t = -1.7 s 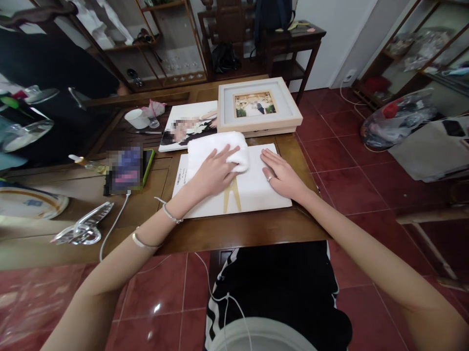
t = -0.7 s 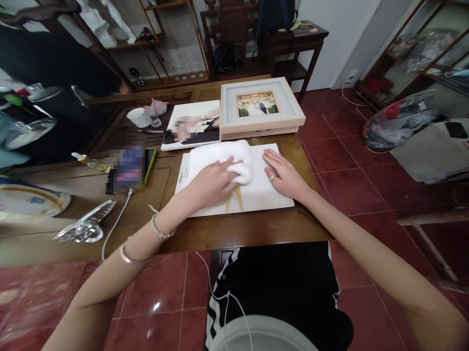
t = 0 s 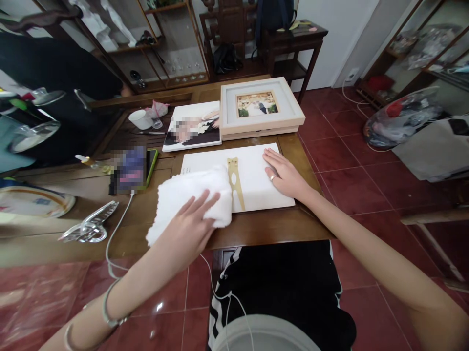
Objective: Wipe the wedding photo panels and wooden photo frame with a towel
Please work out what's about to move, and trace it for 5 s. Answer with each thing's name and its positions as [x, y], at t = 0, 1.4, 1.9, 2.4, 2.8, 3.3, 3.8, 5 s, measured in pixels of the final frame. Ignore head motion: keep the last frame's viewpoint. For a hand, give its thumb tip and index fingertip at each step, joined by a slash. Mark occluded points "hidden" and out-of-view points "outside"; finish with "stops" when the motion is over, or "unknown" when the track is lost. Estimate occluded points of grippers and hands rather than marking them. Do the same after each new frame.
white folded towel: [191, 203] [185, 196] [192, 158] [187, 207] [179, 178] [179, 173] [172, 206] [192, 200]
left hand: [211, 220]/[211, 225] [193, 220]/[191, 235] [210, 176]/[210, 179] [202, 230]/[197, 248] [199, 196]/[197, 204] [197, 190]/[199, 194] [190, 228]/[197, 228] [209, 222]/[210, 234]

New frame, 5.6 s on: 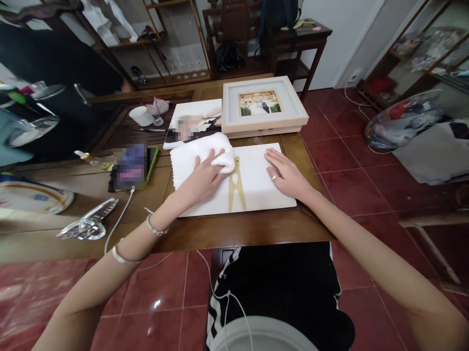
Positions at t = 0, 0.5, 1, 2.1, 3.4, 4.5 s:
white folded towel: [202, 160] [219, 196] hidden [236, 167] [262, 144] [189, 166]
left hand: [228, 173]/[229, 174] [238, 219]/[239, 225] unknown
right hand: [268, 169]/[259, 154] [268, 168]/[260, 155] [267, 168]/[259, 155] [268, 165]/[259, 153] [269, 169]/[261, 168] [267, 169]/[257, 158]

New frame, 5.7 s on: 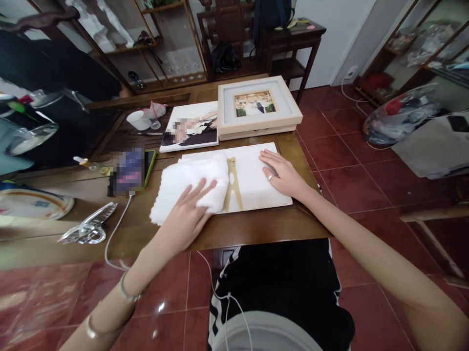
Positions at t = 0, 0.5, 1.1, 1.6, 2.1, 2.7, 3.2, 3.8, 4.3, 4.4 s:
white folded towel: [191, 190] [188, 182] [210, 195] [215, 171] [222, 165] [227, 168] [233, 183] [234, 164] [246, 202] [238, 200]
left hand: [213, 210]/[206, 219] [211, 200]/[207, 207] [234, 218]/[227, 227] [238, 189]/[238, 189] [249, 184]/[247, 184] [252, 186]/[250, 187] [256, 203]/[254, 202] [261, 180]/[258, 178] [262, 227]/[268, 229] [243, 222]/[258, 229]
right hand: [264, 168]/[255, 158] [264, 168]/[255, 158] [264, 168]/[254, 158] [264, 168]/[254, 158] [263, 168]/[254, 158] [263, 168]/[255, 158] [266, 170]/[253, 158] [268, 157]/[262, 146] [266, 157]/[257, 152] [265, 161]/[255, 154]

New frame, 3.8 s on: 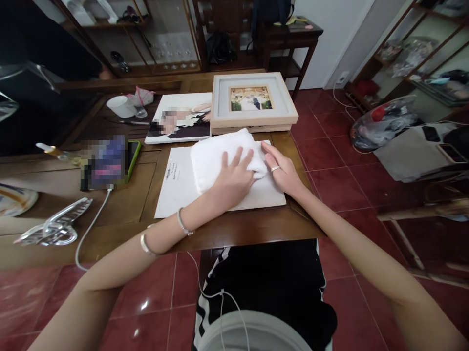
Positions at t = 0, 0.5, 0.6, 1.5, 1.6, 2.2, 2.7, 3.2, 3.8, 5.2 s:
white folded towel: [227, 161] [239, 201] [231, 198] [234, 148] [223, 152] [223, 175] [217, 156] [182, 175] [178, 167] [180, 187]
left hand: [255, 178]/[251, 176] [254, 227]/[261, 229] [236, 222]/[251, 229] [243, 158]/[251, 160] [235, 164]/[242, 167] [237, 195]/[245, 195] [232, 167]/[239, 168] [199, 193]/[202, 197] [199, 186]/[200, 189] [197, 210]/[202, 218]
right hand: [264, 155]/[257, 143] [262, 155]/[252, 149] [260, 159]/[250, 151] [259, 168]/[247, 157] stops

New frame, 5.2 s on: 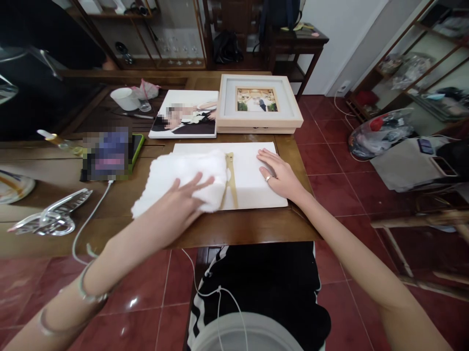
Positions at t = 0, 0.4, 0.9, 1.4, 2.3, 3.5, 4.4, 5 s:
white folded towel: [183, 183] [182, 194] [198, 170] [204, 181] [229, 207] [230, 183] [224, 183] [247, 141]
left hand: [199, 207]/[203, 215] [196, 218]/[206, 224] [219, 186]/[224, 186] [218, 204]/[224, 208] [249, 228]/[251, 224] [246, 203]/[250, 201] [211, 189]/[233, 192] [257, 156]/[264, 160]

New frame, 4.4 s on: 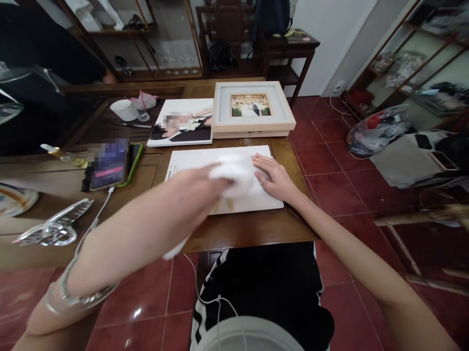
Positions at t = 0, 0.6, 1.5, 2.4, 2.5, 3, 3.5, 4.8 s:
white folded towel: [218, 187] [243, 145] [219, 156] [214, 165] [213, 159] [212, 216] [199, 154] [176, 161]
left hand: [206, 193]/[229, 195] [252, 159]/[260, 162] [229, 173]/[239, 175] [223, 187]/[234, 188] [226, 178]/[234, 178] [230, 237]/[230, 239] [219, 165]/[221, 167] [198, 181]/[195, 186]
right hand: [256, 173]/[246, 163] [256, 173]/[249, 160] [259, 169]/[251, 154] [257, 168]/[249, 157] stops

